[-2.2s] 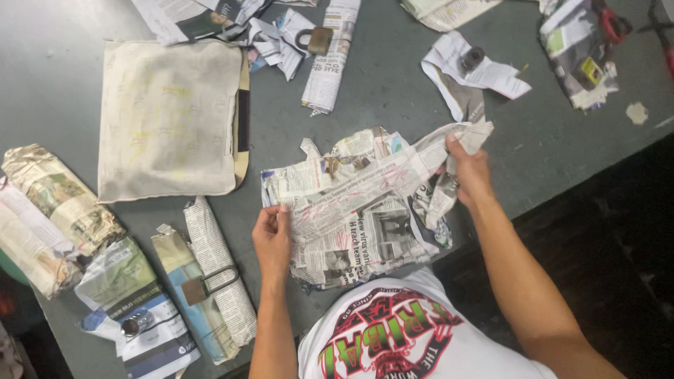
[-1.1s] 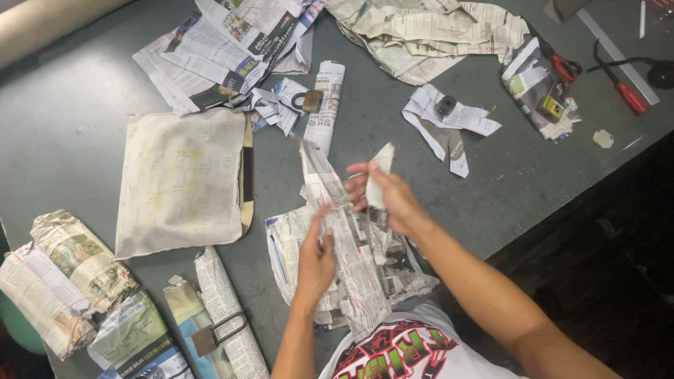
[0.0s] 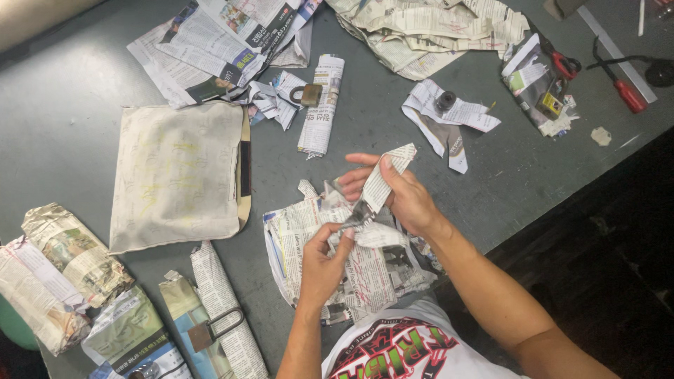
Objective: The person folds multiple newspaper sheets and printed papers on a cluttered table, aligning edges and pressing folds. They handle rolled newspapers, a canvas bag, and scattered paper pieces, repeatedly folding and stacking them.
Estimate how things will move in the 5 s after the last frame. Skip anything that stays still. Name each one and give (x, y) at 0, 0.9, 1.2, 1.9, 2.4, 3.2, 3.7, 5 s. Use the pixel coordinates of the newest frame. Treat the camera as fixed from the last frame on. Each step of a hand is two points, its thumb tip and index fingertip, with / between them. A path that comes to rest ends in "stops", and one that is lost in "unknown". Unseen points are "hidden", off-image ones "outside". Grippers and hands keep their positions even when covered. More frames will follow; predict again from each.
long narrow newspaper strip: (363, 211) (349, 213) (362, 212) (328, 231) (309, 233) (288, 238) (298, 234) (338, 216)
wide newspaper strip with red marks: (363, 268) (351, 289) (353, 286) (346, 269) (293, 205) (293, 220) (269, 193) (327, 197)
left hand: (353, 235)/(354, 234) (366, 237)/(359, 231) (363, 235)/(357, 222) (315, 216)/(316, 210) (275, 215)/(276, 207) (237, 218)/(243, 208) (270, 217)/(273, 210) (349, 228)/(349, 213)
right hand: (388, 156)/(349, 160) (357, 222)/(351, 181) (369, 205)/(362, 183) (342, 258)/(339, 253) (343, 262)/(337, 253) (376, 274)/(380, 275) (355, 247)/(346, 237) (352, 254)/(346, 236)

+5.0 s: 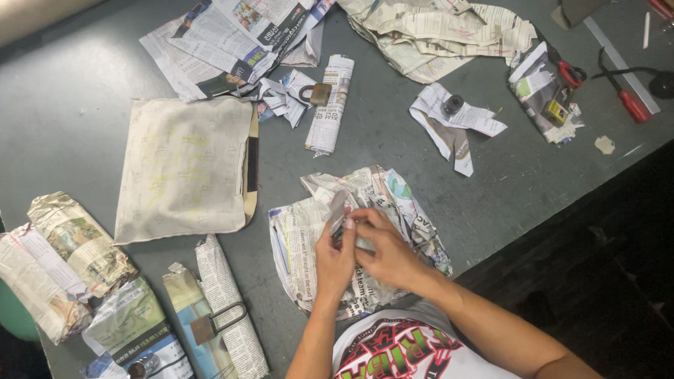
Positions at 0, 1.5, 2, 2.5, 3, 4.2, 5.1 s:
long narrow newspaper strip: (339, 211) (233, 254) (268, 259) (290, 241) (287, 243) (305, 192) (331, 179)
wide newspaper strip with red marks: (329, 192) (286, 282) (288, 244) (309, 231) (322, 245) (324, 231) (324, 231)
left hand: (349, 223)/(350, 209) (248, 252)/(235, 245) (287, 259)/(274, 251) (302, 242)/(291, 230) (297, 241)/(290, 215) (310, 267)/(312, 257) (302, 281)/(303, 275)
right hand: (353, 249)/(347, 231) (339, 290)/(334, 279) (386, 241)/(395, 201) (399, 239)/(408, 198) (338, 234)/(334, 217) (324, 135)/(318, 140) (370, 117)/(367, 119)

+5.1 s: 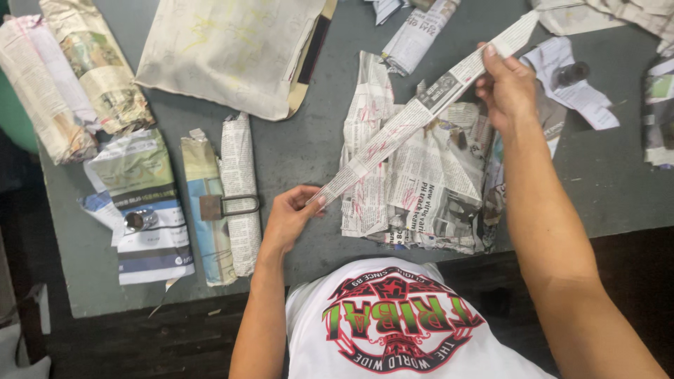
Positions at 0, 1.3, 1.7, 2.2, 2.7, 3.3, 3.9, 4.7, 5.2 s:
long narrow newspaper strip: (424, 106) (329, 143) (321, 140) (321, 140) hidden hidden hidden hidden hidden
wide newspaper strip with red marks: (368, 153) (368, 153) (368, 153) (361, 158) (312, 157) (365, 89) stops
rounded newspaper piece with virus headline: (427, 181) (427, 181) (427, 181) (427, 181) (424, 192) (457, 183) (387, 146) (421, 157) (344, 175)
left hand: (323, 199)/(325, 193) (306, 253)/(304, 239) (296, 222)/(293, 219) (349, 175)/(333, 148) (291, 180)/(267, 150) (382, 212)/(374, 165) (289, 143)/(296, 125) (238, 146)/(276, 108) (266, 187)/(254, 166)
right hand: (486, 49)/(478, 50) (381, 35)/(381, 15) (449, 103)/(445, 91) (462, 182)/(474, 164) (450, 205)/(473, 176) (412, 211)/(434, 155) (433, 158)/(433, 145) (401, 220)/(384, 217) (386, 237)/(362, 230)

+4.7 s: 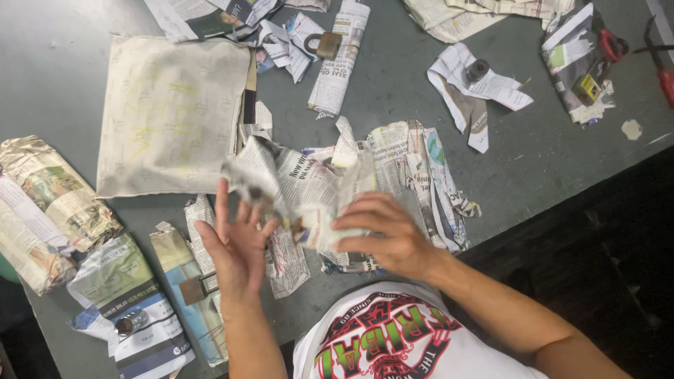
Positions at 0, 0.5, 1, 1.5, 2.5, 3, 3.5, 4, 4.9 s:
rounded newspaper piece with virus headline: (305, 195) (294, 217) (289, 222) (262, 236) (267, 221) stops
small tapered yellowish newspaper strip: (344, 147) (344, 147) (344, 147) (344, 147) (342, 172) (315, 228) (267, 235) (270, 232) (272, 220)
white printed paper with green globe: (437, 168) (437, 168) (437, 168) (437, 168) (437, 168) (437, 168) (437, 168) (437, 168) (420, 158)
left hand: (193, 222)/(225, 176) (246, 245)/(230, 230) (236, 248)/(223, 238) (215, 245)/(190, 230) (337, 228)/(319, 203) (302, 220)/(287, 197) (224, 210)/(195, 204) (225, 208)/(194, 199) (301, 222)/(289, 202)
right hand: (361, 239)/(342, 242) (369, 256)/(343, 257) (367, 257)/(352, 254) (417, 198)/(410, 185) (347, 163)/(349, 160) (309, 225)/(312, 225) (313, 254)/(308, 251) (325, 251)/(323, 253) (427, 192)/(437, 167)

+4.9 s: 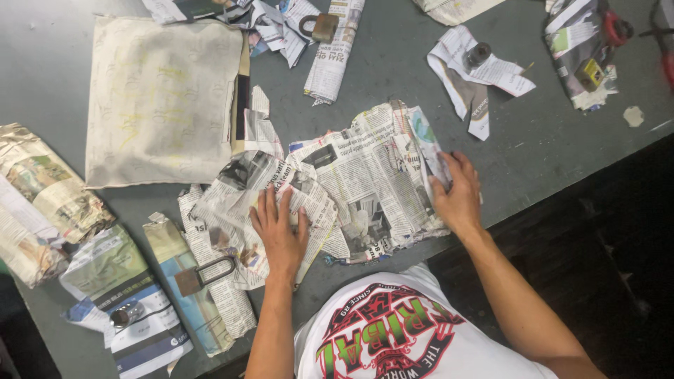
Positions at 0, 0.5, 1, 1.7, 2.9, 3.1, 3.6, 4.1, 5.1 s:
rounded newspaper piece with virus headline: (265, 216) (265, 216) (265, 216) (265, 216) (265, 216) (265, 216) (265, 216) (265, 216) (253, 211)
stack of newspaper sheets: (369, 187) (369, 187) (369, 187) (369, 187) (399, 157) (376, 154) (330, 171) (394, 153) (379, 173)
white printed paper with green globe: (429, 147) (441, 149) (409, 145) (437, 136) (436, 158) (428, 153) (408, 165) (440, 145) (440, 131)
left hand: (302, 212)/(289, 191) (333, 209)/(332, 184) (391, 173)/(381, 150) (406, 212)/(389, 177) (427, 169)/(397, 141) (375, 173)/(351, 156) (321, 193)/(309, 170) (417, 190)/(403, 168) (276, 256)/(241, 259)
right hand: (432, 181)/(442, 155) (464, 156)/(465, 150) (406, 179)/(406, 162) (432, 172)/(460, 129) (441, 166)/(430, 163) (448, 155)/(438, 153) (442, 159)/(438, 146) (450, 154)/(455, 131) (409, 177)/(402, 164)

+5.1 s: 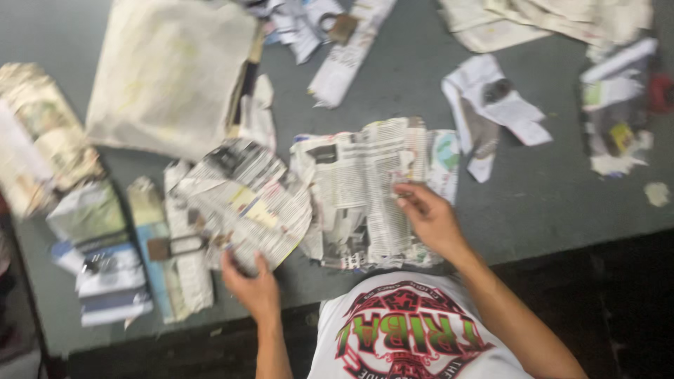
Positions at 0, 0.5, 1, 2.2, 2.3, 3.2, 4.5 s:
wide newspaper strip with red marks: (259, 121) (259, 121) (259, 121) (370, 121) (396, 135) (412, 135) (442, 150)
rounded newspaper piece with virus headline: (244, 205) (252, 199) (255, 195) (355, 214) (366, 216) (373, 206) (362, 188)
small tapered yellowish newspaper strip: (253, 207) (253, 207) (253, 207) (375, 194) (382, 200) (414, 197) (422, 235)
stack of newspaper sheets: (363, 195) (363, 200) (361, 199) (369, 212) stops
left hand: (259, 252)/(225, 248) (247, 233)/(205, 244) (253, 229)/(223, 232) (322, 236)/(328, 234) (332, 231)/(332, 244) (318, 205)/(317, 198) (312, 199)/(311, 198)
right hand: (398, 203)/(394, 188) (402, 204)/(397, 189) (403, 207)/(398, 191) (433, 180)/(410, 173) (445, 182)/(419, 171) (450, 156)/(453, 123) (426, 184)/(418, 178)

